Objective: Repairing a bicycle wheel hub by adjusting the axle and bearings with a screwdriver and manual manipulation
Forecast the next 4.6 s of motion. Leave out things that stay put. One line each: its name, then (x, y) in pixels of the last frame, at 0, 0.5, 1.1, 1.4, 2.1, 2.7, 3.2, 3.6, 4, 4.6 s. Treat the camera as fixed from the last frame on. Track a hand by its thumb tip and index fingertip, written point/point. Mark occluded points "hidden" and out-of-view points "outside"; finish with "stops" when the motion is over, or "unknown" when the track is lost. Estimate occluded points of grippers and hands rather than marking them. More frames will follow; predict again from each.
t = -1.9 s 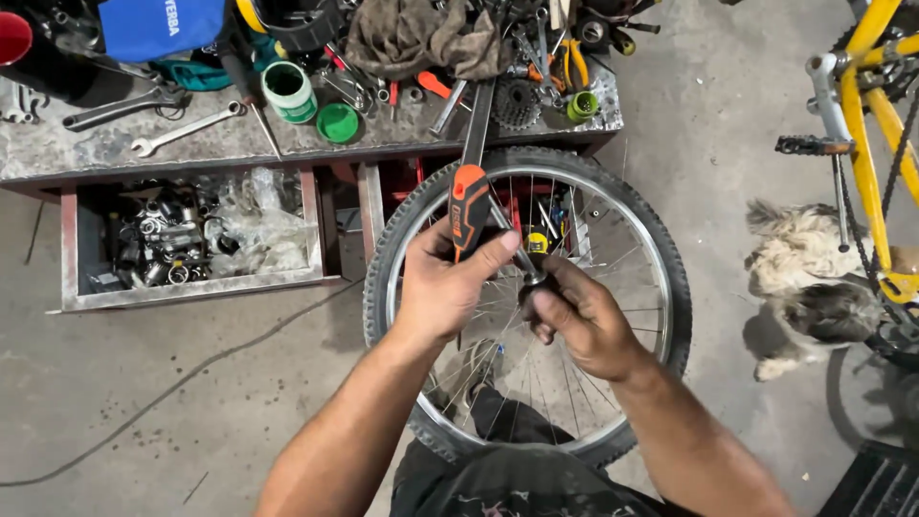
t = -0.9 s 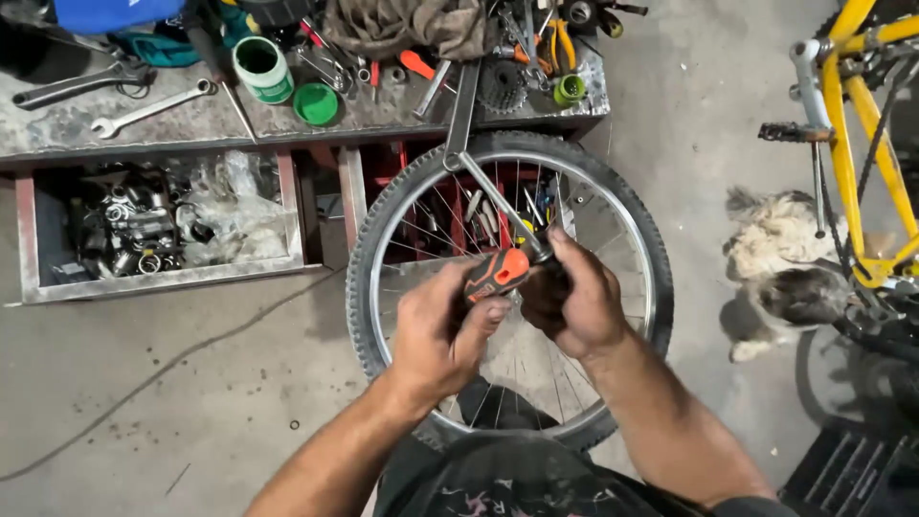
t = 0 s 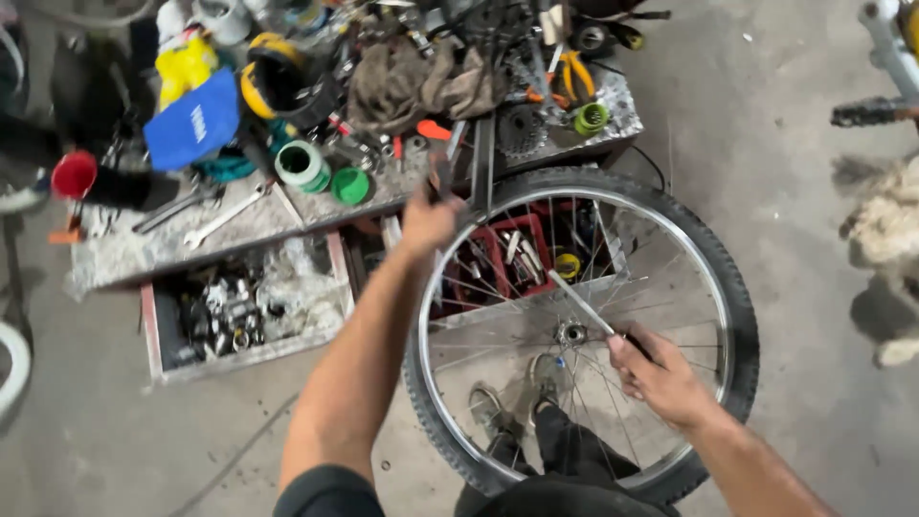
orange and black screwdriver: (435, 175) (431, 143) (426, 106) stops
metal hub axle: (600, 322) (638, 334) (609, 331) (526, 278) (496, 288) (516, 301) (529, 320) stops
small lime green bearing cup: (590, 118) (590, 118) (590, 118) (590, 118) (587, 161) (548, 331) (554, 327) (564, 327) stops
left hand: (459, 203)/(436, 162) (546, 266)/(538, 266) (567, 340)/(570, 279) (565, 308)/(545, 293) (534, 310)/(514, 294) (563, 353)/(536, 310) (557, 354)/(540, 305) (569, 353)/(552, 309) (575, 347)/(550, 308) (578, 354)/(554, 325)
right hand: (613, 341)/(600, 339) (657, 360)/(657, 340) (629, 327)/(612, 323) (588, 208)/(599, 200) (572, 176)/(584, 143) (555, 296)/(524, 299) (576, 262)/(526, 277) (596, 269)/(543, 279) (604, 275)/(552, 281) (592, 275)/(544, 284)

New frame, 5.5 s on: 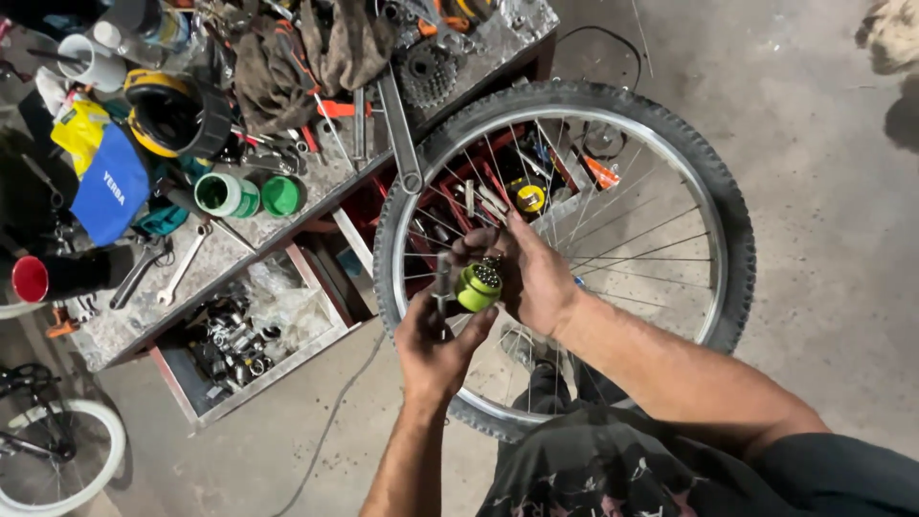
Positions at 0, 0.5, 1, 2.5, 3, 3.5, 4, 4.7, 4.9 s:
metal hub axle: (441, 292) (437, 287) (422, 274) (515, 290) (524, 280) (525, 276) (526, 275) (529, 281) (533, 285)
small lime green bearing cup: (478, 286) (475, 296) (512, 123) (485, 42) stops
left hand: (501, 304)/(463, 279) (488, 325)/(456, 276) (430, 293)/(437, 278) (538, 294)/(528, 277) (541, 289)/(539, 267) (539, 290)/(542, 267) (540, 287)/(544, 264) (544, 291)/(545, 269) (551, 303)/(546, 283)
right hand: (523, 215)/(476, 239) (486, 253)/(490, 270) (507, 111)/(520, 129) (574, 289)/(577, 278) (551, 278)/(551, 276) (546, 283)/(553, 278) (547, 283)/(551, 278) (591, 265)/(585, 243) (605, 275)/(598, 262)

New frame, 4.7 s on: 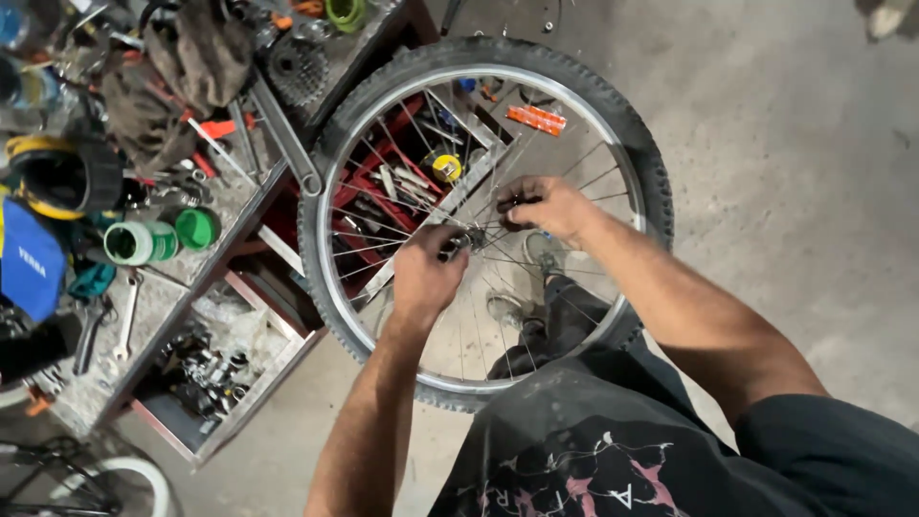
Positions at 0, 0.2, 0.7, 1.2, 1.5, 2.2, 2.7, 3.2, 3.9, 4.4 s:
metal hub axle: (454, 247) (457, 251) (458, 246) (460, 244) (465, 236) (475, 235) (475, 235) (475, 235) (484, 226) (477, 231)
bicycle wheel: (481, 230) (489, 223) (495, 220) (490, 222) (490, 222) (475, 227) (464, 232) (455, 233) (460, 236) (463, 236)
left hand: (467, 255)/(462, 232) (474, 264)/(465, 246) (478, 248)/(460, 254) (463, 252)/(463, 244) (467, 255)/(467, 239) (444, 315)/(434, 298) (414, 351)/(406, 339) (402, 352)/(391, 335) (411, 357)/(403, 341) (378, 347)/(367, 324)
right hand: (510, 217)/(502, 196) (526, 223)/(519, 211) (530, 221)/(524, 214) (531, 224)/(524, 217) (533, 225)/(526, 220) (497, 190)/(497, 178) outside (398, 68)/(403, 53) (495, 232)/(484, 227) (477, 246)/(488, 226)

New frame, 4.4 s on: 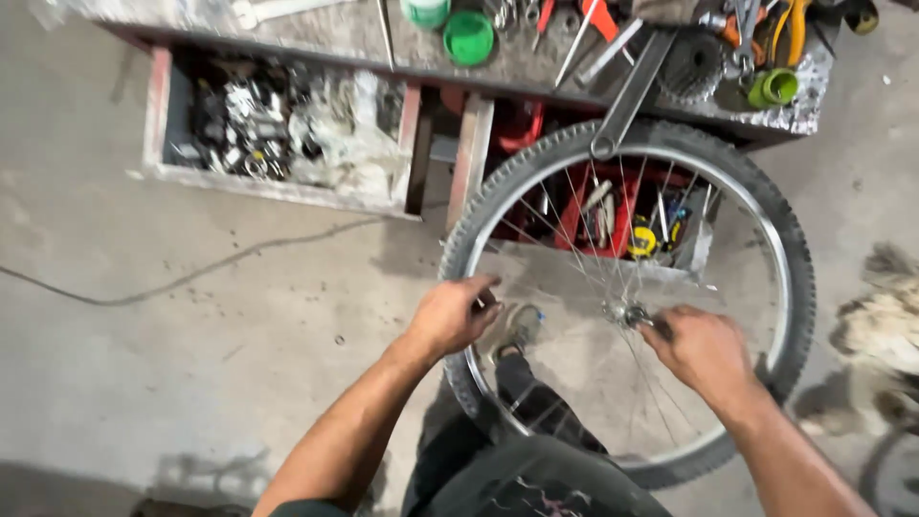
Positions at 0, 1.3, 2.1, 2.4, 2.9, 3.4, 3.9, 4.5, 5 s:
metal hub axle: (645, 320) (645, 325) (664, 331) (677, 341) (678, 343) (675, 340) (672, 338) (669, 338) (654, 327)
left hand: (495, 310)/(500, 281) outside (610, 365)/(626, 318) (632, 370)/(646, 326) (648, 367)/(656, 318) (652, 382)/(657, 326) (652, 372)/(655, 335) (641, 364)/(651, 331) (564, 322)/(572, 285)
right hand: (641, 333)/(658, 328) (649, 339)/(647, 318) (666, 346)/(666, 330) (680, 350)/(678, 335) (680, 350)/(677, 338) (678, 350)/(676, 338) (681, 348)/(673, 337) (680, 350)/(668, 341) (657, 340)/(658, 326)

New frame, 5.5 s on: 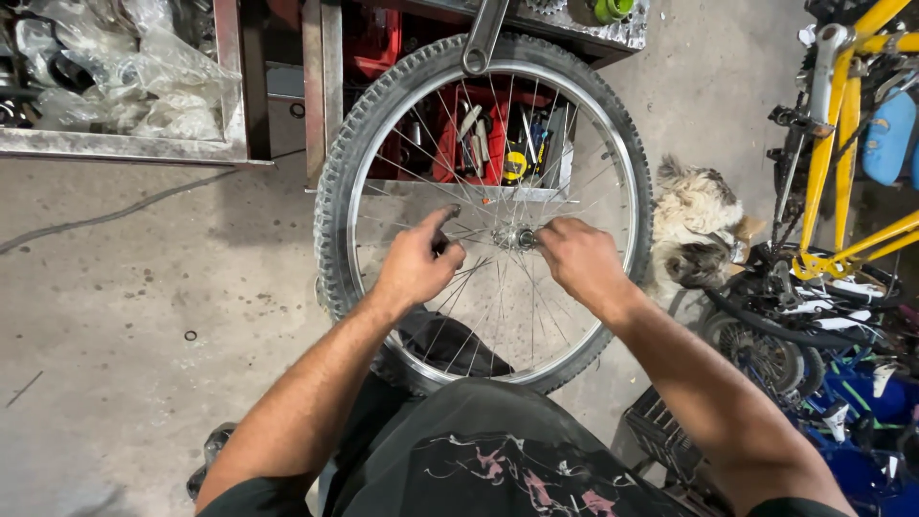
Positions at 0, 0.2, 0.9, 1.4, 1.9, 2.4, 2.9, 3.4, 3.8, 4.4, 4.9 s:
metal hub axle: (531, 238) (531, 240) (530, 239) (532, 238) (540, 238) (552, 237) (553, 237) (549, 234) (546, 235) (553, 245) (619, 271)
left hand: (458, 252)/(456, 213) (462, 253)/(461, 219) (462, 252)/(463, 227) (459, 251)/(458, 227) (452, 250)/(450, 227) (421, 252)/(418, 228) (396, 252)/(394, 224) (396, 258)/(394, 228) (408, 262)/(404, 233) (424, 254)/(420, 223) (429, 254)/(421, 222)
right hand: (540, 250)/(545, 247) (533, 250)/(551, 251) (534, 243)/(557, 256) (546, 248)/(536, 235) (541, 257)/(544, 231) (558, 247)/(559, 238) (559, 246)/(560, 237) (555, 247)/(547, 230) (553, 247)/(546, 234) (561, 258)/(555, 239) (654, 298)/(652, 268)

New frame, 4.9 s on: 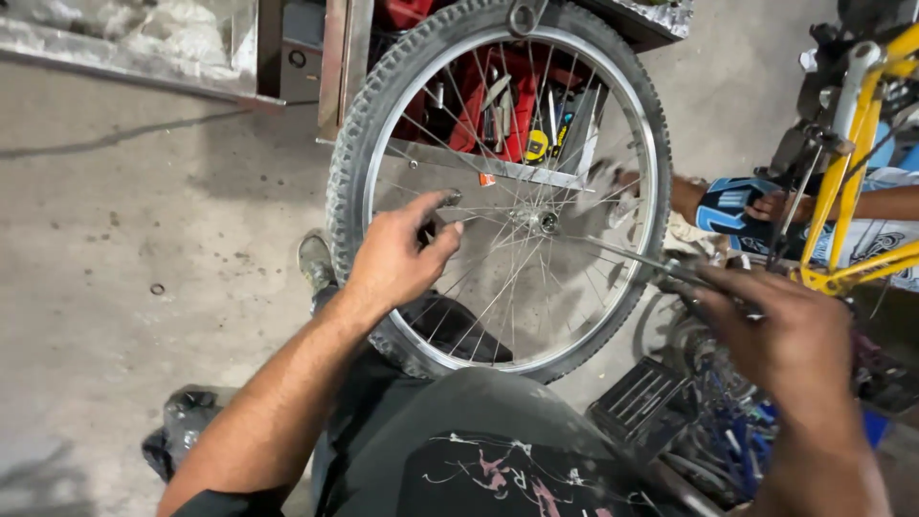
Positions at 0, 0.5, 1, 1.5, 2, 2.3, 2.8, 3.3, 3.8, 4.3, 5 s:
metal hub axle: (661, 267) (638, 342) (602, 326) (601, 321) (602, 320) (606, 319) (604, 323) (597, 318) (585, 306) (572, 346) (575, 332)
left hand: (460, 228)/(451, 191) (497, 276)/(487, 214) (511, 256)/(530, 211) (512, 254)/(527, 212) (519, 256)/(519, 225) (518, 255)/(527, 218) (516, 243)/(533, 221) (527, 265)/(529, 235) outside outside (418, 127)/(415, 101)
right hand: (695, 299)/(698, 268) (659, 361)/(662, 349) (623, 345)/(619, 328) (617, 336)/(615, 321) (617, 335)/(616, 321) (621, 334)/(617, 319) (618, 337)/(615, 322) (615, 330)/(609, 318) (614, 316)/(608, 307) (601, 355)/(592, 350) (601, 346)/(587, 334)

